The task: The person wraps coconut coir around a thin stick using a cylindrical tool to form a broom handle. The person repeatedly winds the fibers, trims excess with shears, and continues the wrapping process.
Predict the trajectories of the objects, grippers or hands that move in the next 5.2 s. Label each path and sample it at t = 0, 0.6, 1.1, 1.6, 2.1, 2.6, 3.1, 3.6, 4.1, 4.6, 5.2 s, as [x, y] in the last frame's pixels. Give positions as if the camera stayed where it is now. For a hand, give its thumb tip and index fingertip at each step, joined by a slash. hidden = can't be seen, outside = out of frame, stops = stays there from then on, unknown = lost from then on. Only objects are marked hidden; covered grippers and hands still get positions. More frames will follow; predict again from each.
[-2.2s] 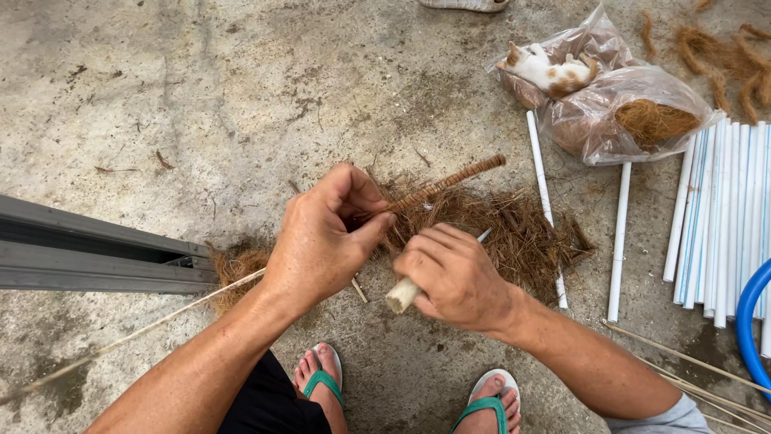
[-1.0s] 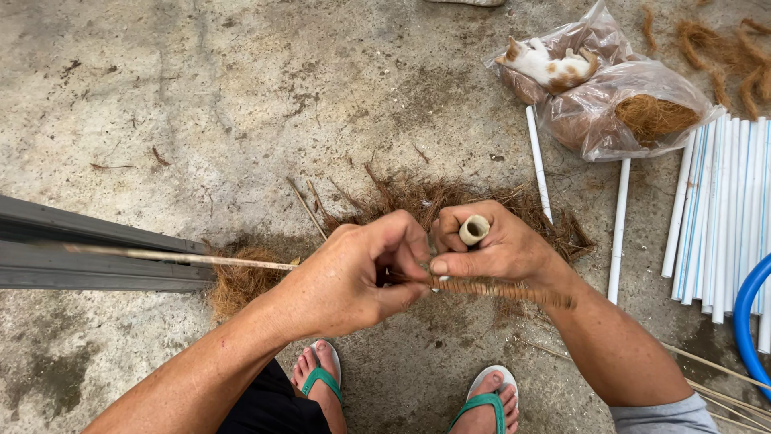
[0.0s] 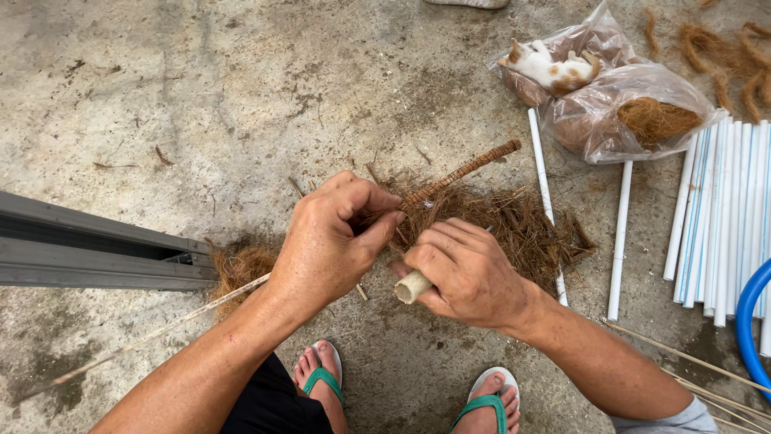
thin stick wrapped in coir: [373, 219] [375, 258] [386, 289] [400, 259] [394, 227] [382, 217] [375, 270] [393, 281] [403, 224] [398, 219] [381, 256]
short cream plastic tube: [417, 283] [430, 308] [462, 244] [463, 225] [447, 269] [415, 304] [450, 302] [462, 237] [455, 248] [424, 288] [424, 300]
left hand: [395, 218]/[392, 209] [403, 264]/[402, 268] [413, 306]/[411, 298] [421, 279]/[419, 264] [405, 238]/[404, 231] [400, 222]/[384, 224] [403, 278]/[395, 284] [419, 299]/[405, 297] [401, 233]/[393, 229] [398, 226]/[392, 224] [397, 256]/[397, 256]
right hand: [393, 279]/[415, 266] [422, 287]/[428, 280] [436, 281]/[461, 266] [435, 248]/[453, 250] [408, 270]/[432, 265] [408, 286]/[416, 280] [420, 284]/[437, 278] [431, 268]/[456, 262] [418, 255]/[435, 260] [394, 276]/[415, 264] [423, 279]/[427, 271]

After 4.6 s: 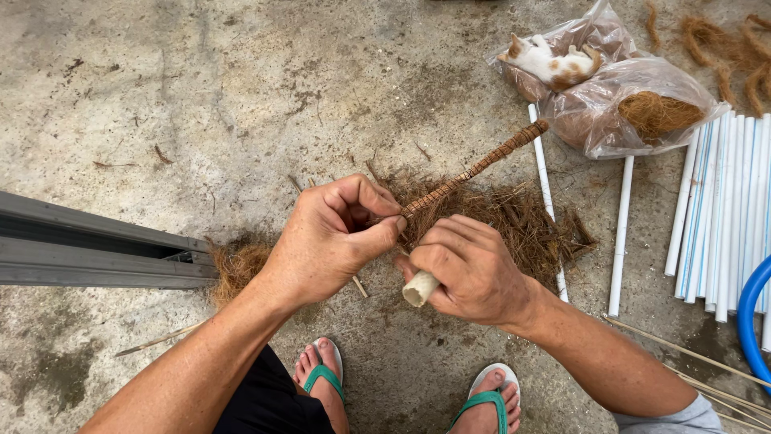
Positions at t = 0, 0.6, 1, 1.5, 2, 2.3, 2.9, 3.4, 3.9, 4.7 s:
thin stick wrapped in coir: [398, 217] [381, 254] [388, 300] [406, 292] [425, 258] [418, 225] [419, 211] [437, 196] [435, 200] [462, 191]
short cream plastic tube: [424, 286] [424, 298] [456, 275] [470, 241] [473, 215] [465, 213] [462, 219] [475, 205] [477, 202] [505, 188]
left hand: [398, 224]/[392, 222] [397, 253]/[397, 254] [412, 308]/[416, 303] [424, 298]/[420, 293] [423, 263]/[424, 263] [408, 236]/[411, 226] [407, 221]/[407, 207] [405, 208]/[412, 206] [413, 221]/[421, 217] [422, 240]/[424, 230]
right hand: [394, 274]/[415, 261] [423, 277]/[426, 269] [437, 302]/[449, 286] [441, 280]/[469, 263] [444, 244]/[461, 239] [437, 230]/[437, 232] [428, 228]/[441, 230] [440, 208]/[436, 220] [441, 209]/[434, 206] [467, 201]/[468, 200]

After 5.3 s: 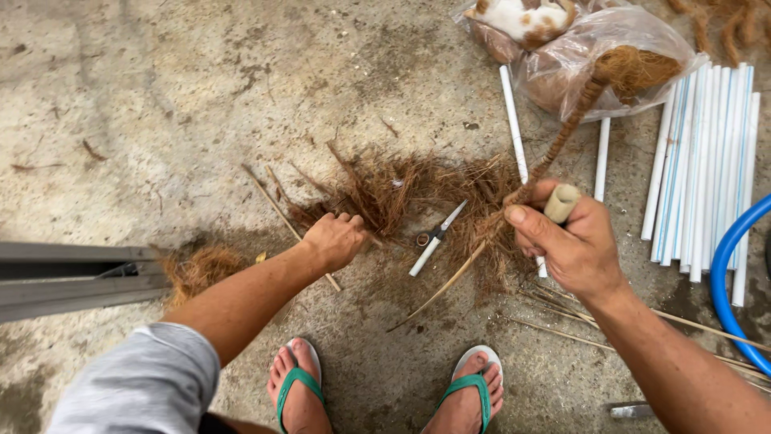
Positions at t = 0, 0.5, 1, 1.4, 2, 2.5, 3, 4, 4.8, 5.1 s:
thin stick wrapped in coir: [516, 203] [508, 186] [485, 179] [466, 174] [432, 170] [429, 168] [438, 159] [428, 163] [399, 193] [385, 202]
short cream plastic tube: [559, 206] [538, 195] [514, 183] [495, 173] [459, 168] [457, 163] [463, 159] [454, 158] [421, 187] [406, 199]
small tuft of brown coir fibers: hidden hidden hidden hidden hidden hidden hidden [332, 211] [342, 213] [362, 206]
left hand: [348, 246]/[354, 241] [362, 227]/[365, 221] [363, 235]/[356, 238] [340, 199]/[343, 203] [336, 202]/[336, 207] [311, 187]/[299, 187] [332, 163]/[321, 175] [313, 146]/[298, 142] [329, 199]/[323, 200] [352, 192]/[347, 198]
right hand: [519, 213]/[520, 218] [508, 203]/[512, 203] [486, 189]/[494, 194] [471, 183]/[475, 182] [438, 177]/[444, 184] [437, 172]/[442, 178] [441, 166]/[451, 174] [434, 166]/[438, 169] [404, 197]/[409, 206] [388, 206]/[374, 204]

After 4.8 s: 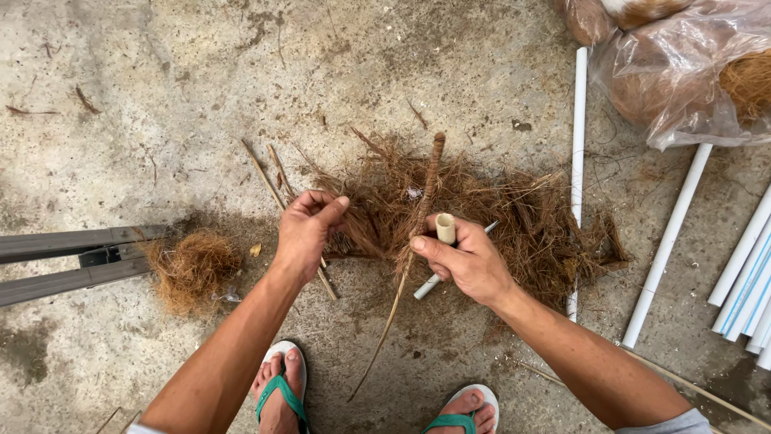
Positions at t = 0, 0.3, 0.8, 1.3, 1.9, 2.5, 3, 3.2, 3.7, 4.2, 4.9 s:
thin stick wrapped in coir: [417, 231] [397, 242] [399, 234] [409, 231] [417, 226] [415, 228] [422, 218] [438, 217] [456, 214] [435, 214] [538, 227]
short cream plastic tube: [446, 230] [423, 243] [429, 237] [443, 234] [454, 231] [448, 230] [459, 225] [474, 223] [495, 222] [467, 216] [610, 251]
small tuft of brown coir fibers: [354, 224] [369, 240] [379, 236] [389, 235] [381, 240] [387, 230] [368, 221] [333, 214] [203, 200] [339, 177] [416, 261]
left hand: [343, 203]/[336, 204] [362, 218]/[356, 223] [381, 245]/[383, 238] [392, 258]/[390, 257] [361, 226]/[363, 225] [383, 237]/[378, 236] [342, 199]/[336, 201] [278, 183]/[275, 182] [182, 179]/[180, 182] [334, 178]/[328, 174] [398, 273]/[427, 231]
right hand: [421, 242]/[427, 248] [397, 254]/[386, 236] [402, 249]/[410, 254] [414, 245]/[405, 237] [428, 240]/[417, 237] [420, 240]/[404, 230] [430, 234]/[422, 234] [443, 230]/[432, 227] [465, 223]/[450, 215] [435, 227]/[435, 225] [562, 237]/[544, 231]

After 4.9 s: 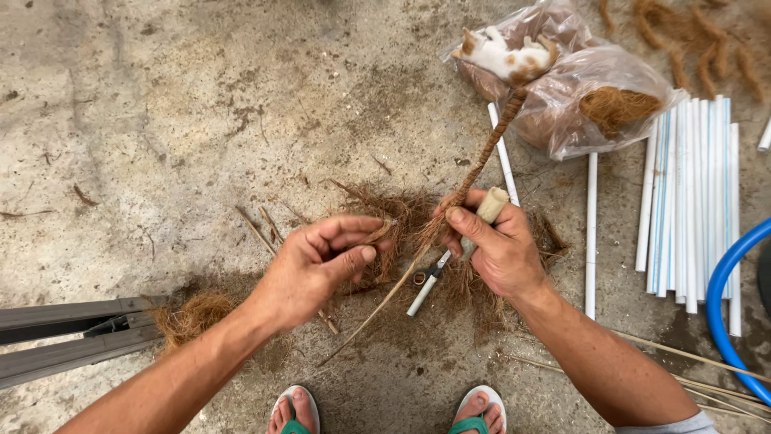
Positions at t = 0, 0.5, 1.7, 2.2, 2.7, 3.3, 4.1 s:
thin stick wrapped in coir: [446, 211] [449, 232] [457, 256] [448, 260] [442, 266] [451, 276] [449, 281]
short cream plastic tube: [487, 213] [494, 240] [497, 271] [490, 274] [496, 273] [496, 288] [500, 290]
small tuft of brown coir fibers: [378, 246] [410, 269] [425, 274] [424, 279] [410, 299] [414, 294] [412, 300]
left hand: [368, 259]/[381, 230] [423, 283]/[434, 268] [440, 290]/[428, 268] [433, 288]/[433, 283] [427, 281]/[428, 280] [442, 300]/[437, 287] [442, 301]/[444, 287]
right hand: [460, 212]/[450, 213] [468, 239]/[459, 231] [470, 268]/[454, 258] [461, 276]/[444, 271] [465, 277]/[450, 266] [447, 292]/[462, 297] [467, 291]/[456, 291]

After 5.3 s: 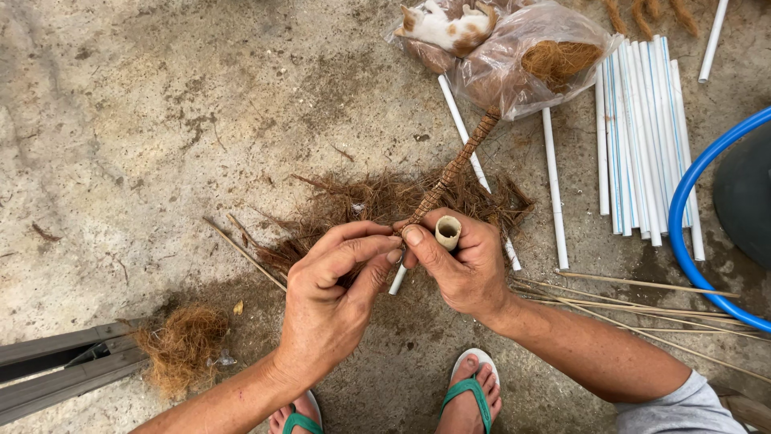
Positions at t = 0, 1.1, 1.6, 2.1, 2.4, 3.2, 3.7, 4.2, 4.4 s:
thin stick wrapped in coir: [407, 225] [386, 242] [369, 264] [358, 311] [362, 317] [384, 264] [351, 273] [346, 312] [348, 319]
short cream plastic tube: [447, 233] [441, 271] [406, 334] [424, 307] [423, 292] [452, 272] [410, 348] [439, 293] [441, 282]
small tuft of brown coir fibers: [367, 256] [356, 255] hidden hidden hidden [353, 272] hidden hidden hidden
left hand: [388, 259]/[397, 243] [383, 248]/[385, 246] [389, 271]/[382, 267] [403, 324]/[392, 318] [402, 335]/[394, 327] [388, 274]/[391, 269] [377, 273]/[372, 271] [389, 322]/[385, 313] [390, 334]/[383, 327]
right hand: [413, 237]/[402, 240] [406, 273]/[422, 263] [403, 306]/[403, 302] [421, 312]/[419, 291] [421, 310]/[418, 282] [420, 284]/[435, 283] [402, 323]/[405, 318] [415, 296]/[430, 278] [415, 291]/[431, 273]

